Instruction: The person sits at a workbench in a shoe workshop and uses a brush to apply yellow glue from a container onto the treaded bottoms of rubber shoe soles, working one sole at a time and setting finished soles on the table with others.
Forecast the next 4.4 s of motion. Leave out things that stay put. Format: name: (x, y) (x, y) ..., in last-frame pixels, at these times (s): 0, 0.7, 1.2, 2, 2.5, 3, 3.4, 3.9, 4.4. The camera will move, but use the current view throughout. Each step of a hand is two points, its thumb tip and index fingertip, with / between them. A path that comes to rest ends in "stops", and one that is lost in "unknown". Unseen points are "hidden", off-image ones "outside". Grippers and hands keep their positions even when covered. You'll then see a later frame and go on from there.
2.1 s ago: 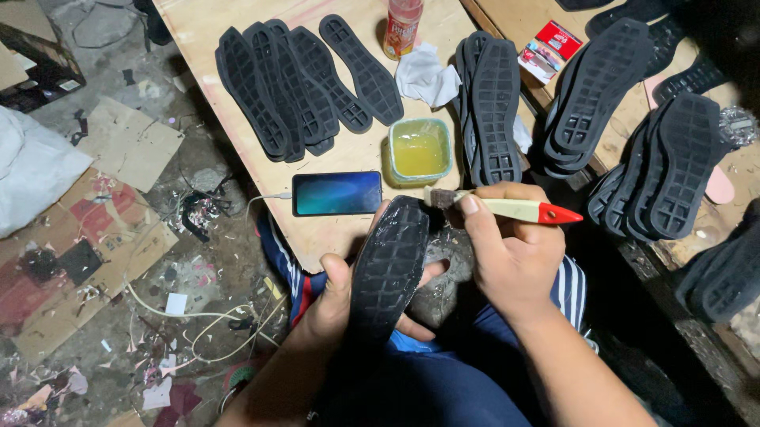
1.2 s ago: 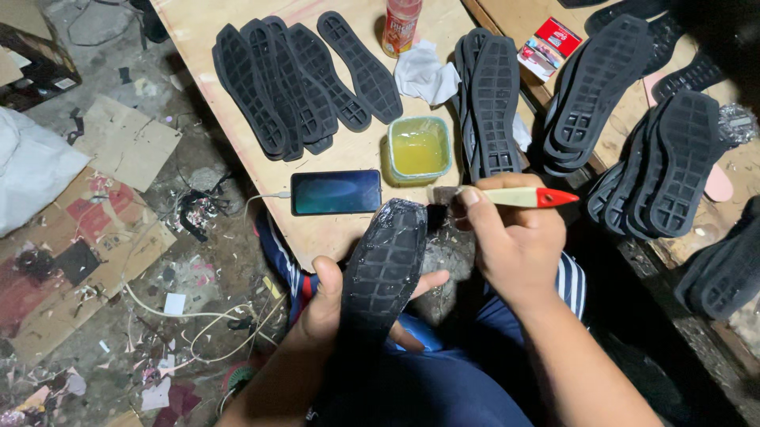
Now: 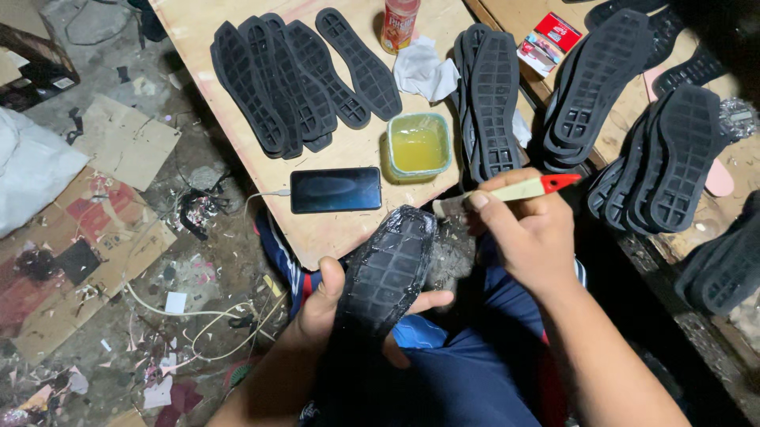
glue brush with cream handle and red tip: (508, 192) (510, 187) (465, 277) (420, 308) (460, 161) (439, 125) (482, 175) (433, 325) (517, 221)
black rubber shoe sole: (374, 297) (379, 301) (370, 287) (378, 282) (346, 296) (326, 288) (361, 258) (381, 239) (412, 251)
left hand: (319, 255)/(412, 278) (327, 268)/(419, 291) (319, 249)/(390, 218) (327, 234)/(413, 235) (281, 249)/(354, 222) (265, 291)/(339, 244) (307, 243)/(381, 215) (331, 204)/(412, 196) (368, 230)/(449, 220)
right hand: (483, 206)/(486, 199) (475, 193)/(481, 187) (440, 279)/(442, 264) (401, 297)/(401, 283) (447, 172)/(445, 159) (433, 135)/(434, 121) (484, 165)/(473, 168) (413, 330)/(411, 309) (484, 231)/(488, 218)

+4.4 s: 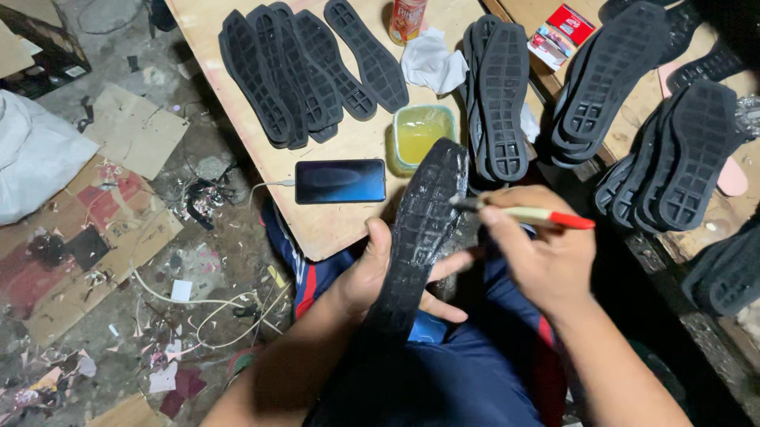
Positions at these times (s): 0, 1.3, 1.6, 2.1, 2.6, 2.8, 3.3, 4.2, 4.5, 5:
glue brush with cream handle and red tip: (522, 215) (514, 346) (506, 367) (542, 364) outside (511, 405) (504, 409) (585, 313) (536, 315) (597, 300)
black rubber shoe sole: (416, 243) (504, 293) (502, 285) (528, 278) (539, 275) (539, 272) (520, 251) (486, 286) (483, 293) (485, 298)
left hand: (371, 221)/(454, 213) (473, 242)/(519, 266) (476, 237)/(513, 254) (493, 225)/(554, 242) (483, 216)/(561, 235) (486, 212)/(561, 225) (474, 203)/(536, 198) (462, 246)/(497, 254) (454, 268)/(490, 282) (456, 269)/(493, 281)
right hand: (489, 224)/(493, 211) (495, 341)/(504, 329) (486, 356)/(494, 348) (520, 355)/(528, 345) (481, 417)/(475, 398) (493, 388)/(498, 364) (484, 401)/(493, 367) (559, 312)/(566, 300) (523, 316)/(525, 307) (602, 285)/(586, 288)

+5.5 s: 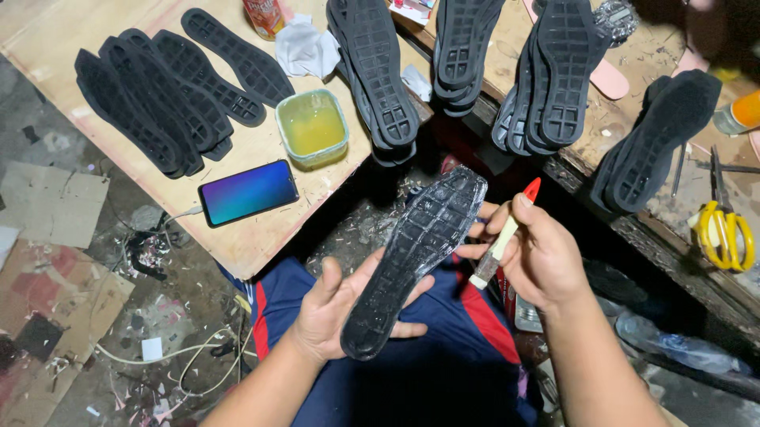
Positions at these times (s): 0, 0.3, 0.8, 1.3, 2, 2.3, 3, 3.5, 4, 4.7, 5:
glue brush with cream handle and red tip: (503, 236) (498, 231) (499, 208) (463, 275) (506, 203) (455, 188) (326, 111) (364, 144) (363, 181) (422, 212) (414, 271)
black rubber shoe sole: (411, 261) (395, 266) (381, 267) (376, 264) (363, 260) (322, 258) (261, 275) (268, 261) (284, 258) (306, 240) (309, 200)
left hand: (323, 259)/(407, 244) (311, 240)/(417, 220) (328, 242)/(407, 221) (327, 246)/(402, 225) (312, 245)/(391, 217) (258, 231)/(338, 195) (194, 278)/(266, 223) (213, 276)/(279, 217) (233, 282)/(309, 225) (241, 222)/(309, 183) (244, 171)/(298, 127)
right hand: (523, 198)/(495, 229) (519, 186)/(485, 219) (482, 211)/(479, 197) (453, 281)/(447, 256) (487, 202)/(488, 185) (438, 197)/(437, 175) (321, 125)/(322, 112) (360, 132)/(356, 133) (348, 200)/(346, 183) (412, 219)/(395, 215) (413, 269)/(372, 258)

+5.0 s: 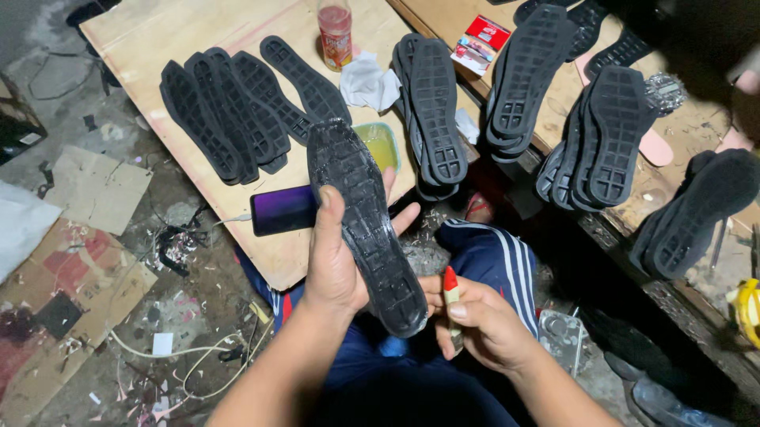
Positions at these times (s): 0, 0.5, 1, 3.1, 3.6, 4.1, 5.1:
glue brush with cream handle and red tip: (452, 308) (498, 290) (478, 250) hidden hidden (460, 254) (612, 382)
black rubber shoe sole: (366, 228) (428, 213) (479, 16) outside outside outside hidden
left hand: (317, 195)/(363, 159) (415, 194)/(431, 163) outside outside outside outside (387, 281)/(386, 296)
right hand: (455, 307)/(410, 289) (504, 304)/(457, 264) (475, 239)/(448, 240) unknown

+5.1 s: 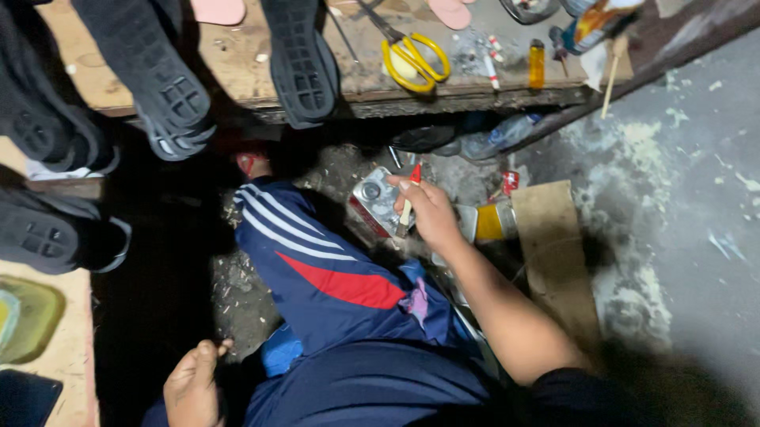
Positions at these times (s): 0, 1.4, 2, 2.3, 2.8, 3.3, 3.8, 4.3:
glue brush with cream handle and red tip: (410, 197) (560, 235) (518, 213) (461, 239) (532, 260) (527, 249) (521, 233) (282, 393)
long wooden board: (556, 267) (556, 267) (556, 267) (556, 267) (558, 265) (571, 270) (525, 263) (251, 324)
thin white cord: hidden (524, 270) (505, 245) (439, 213) (455, 233) (455, 233) (455, 233) hidden
left hand: (207, 334)/(224, 341) (212, 319)/(229, 319) (218, 319)/(238, 320) (216, 322)/(232, 324) (215, 323)/(227, 327) (219, 319)/(229, 322) (210, 322)/(221, 320) outside/(144, 418)
right hand: (405, 184)/(389, 179) (547, 214)/(561, 218) (499, 204)/(512, 177) (445, 229)/(449, 211) (518, 253)/(555, 222) (542, 233)/(565, 212) (516, 246)/(499, 199) (289, 370)/(205, 378)

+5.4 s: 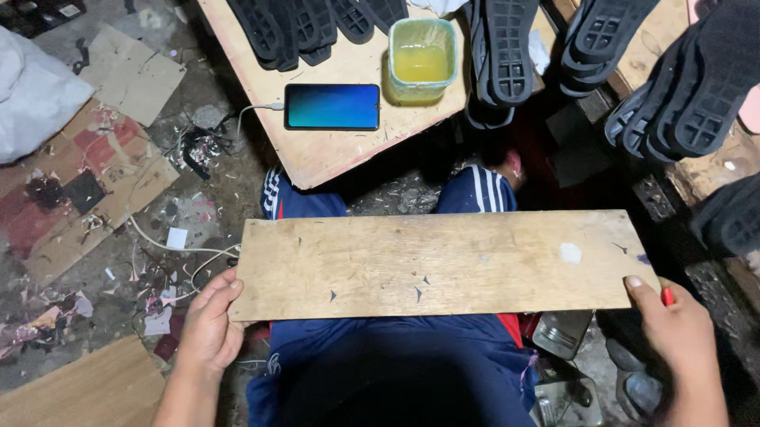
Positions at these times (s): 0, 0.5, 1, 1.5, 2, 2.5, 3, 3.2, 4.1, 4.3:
glue brush with cream handle and red tip: (667, 299) (598, 242) (609, 252) outside (675, 284) (575, 331) (591, 292) (548, 241) (447, 48) (441, 47)
black rubber shoe sole: (736, 219) (736, 219) (736, 219) outside outside (534, 269) (430, 248) (420, 241) (429, 221) (429, 214)
long wooden board: (442, 264) (395, 235) (398, 242) (386, 246) (399, 245) (385, 240) stops
left hand: (238, 278)/(245, 265) (203, 273)/(213, 255) (204, 279)/(211, 264) (251, 270)/(242, 274) (349, 272)/(342, 259) (525, 380)/(547, 297) (371, 259)/(384, 236) (367, 248)/(379, 228) (371, 254)/(371, 217) (373, 247)/(372, 211)
right hand: (631, 279)/(640, 283) (565, 234)/(573, 221) (571, 240)/(583, 232) (717, 227)/outside outside (536, 323)/(545, 259) (581, 266)/(535, 275) (639, 200)/(540, 229) (438, 60)/(445, 42) (434, 61)/(438, 42)

